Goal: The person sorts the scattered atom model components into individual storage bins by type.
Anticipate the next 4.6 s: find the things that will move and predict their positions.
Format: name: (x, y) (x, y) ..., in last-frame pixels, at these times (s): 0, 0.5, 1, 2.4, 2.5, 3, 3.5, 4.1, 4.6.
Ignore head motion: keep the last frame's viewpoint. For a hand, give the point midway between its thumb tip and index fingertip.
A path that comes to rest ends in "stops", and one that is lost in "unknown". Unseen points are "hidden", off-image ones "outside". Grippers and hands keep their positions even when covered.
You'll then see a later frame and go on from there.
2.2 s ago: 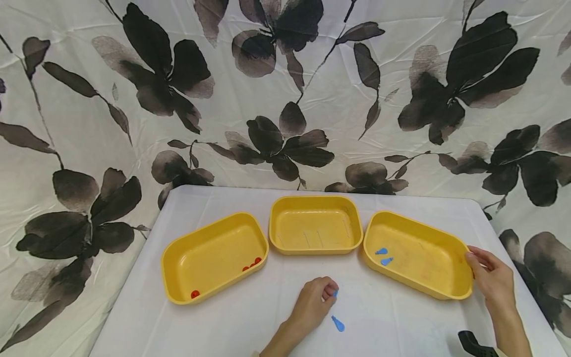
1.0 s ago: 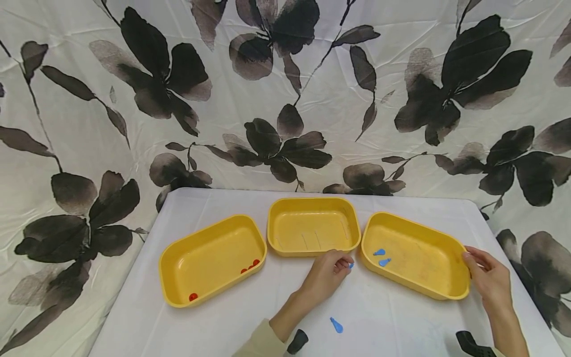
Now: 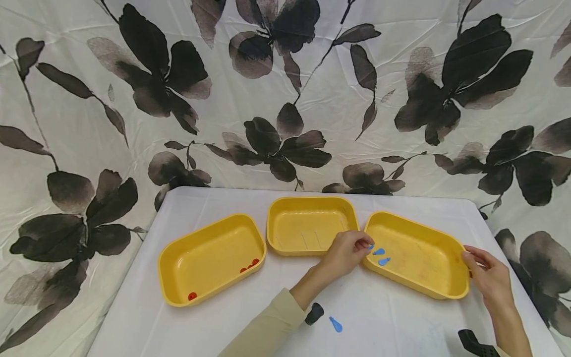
blue teardrop-shaped model piece: (370, 247) (383, 245) (394, 250) hidden hidden (395, 265) stops
left hand: (362, 247) (373, 246) (385, 250) (390, 263) (390, 262) (393, 257) (394, 255) (379, 253) (367, 260)

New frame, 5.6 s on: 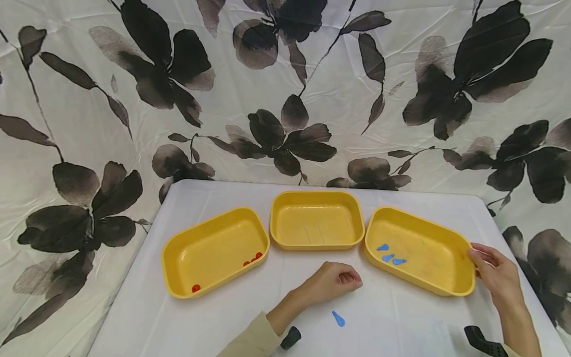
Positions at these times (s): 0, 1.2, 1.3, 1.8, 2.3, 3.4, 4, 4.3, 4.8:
blue teardrop-shaped model piece: (339, 319) (339, 319) (339, 319) (341, 318) hidden (365, 277) (378, 262) (384, 256) (395, 251)
left hand: (351, 284) (336, 317) (335, 318) (334, 317) (340, 306) (363, 269) (375, 254) (383, 249) (393, 244)

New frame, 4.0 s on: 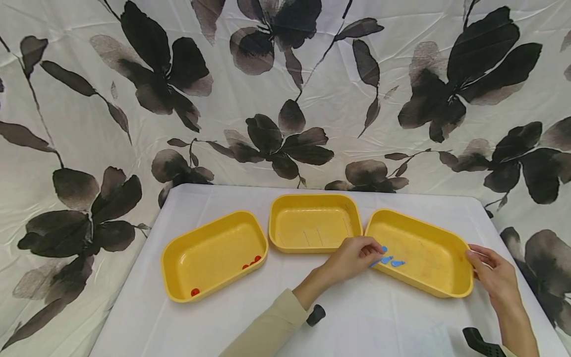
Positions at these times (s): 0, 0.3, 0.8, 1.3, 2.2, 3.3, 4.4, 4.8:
blue teardrop-shaped model piece: (376, 264) (382, 258) (392, 253) (396, 251) (401, 246) hidden (397, 251) (397, 251)
left hand: (373, 256) (380, 251) (390, 246) (395, 244) (393, 241) (392, 246) (392, 235) (385, 236)

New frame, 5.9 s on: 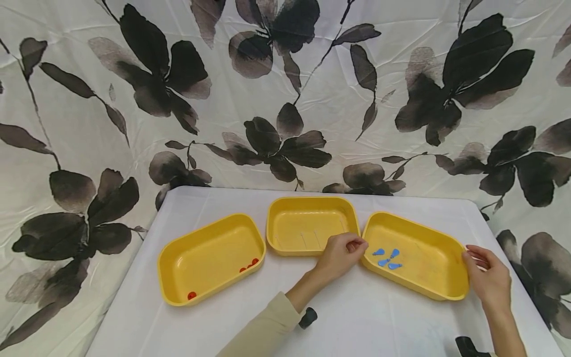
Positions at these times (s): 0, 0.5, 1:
left hand: (357, 244) (338, 245) (312, 241)
right hand: (456, 248) (451, 246) (438, 240)

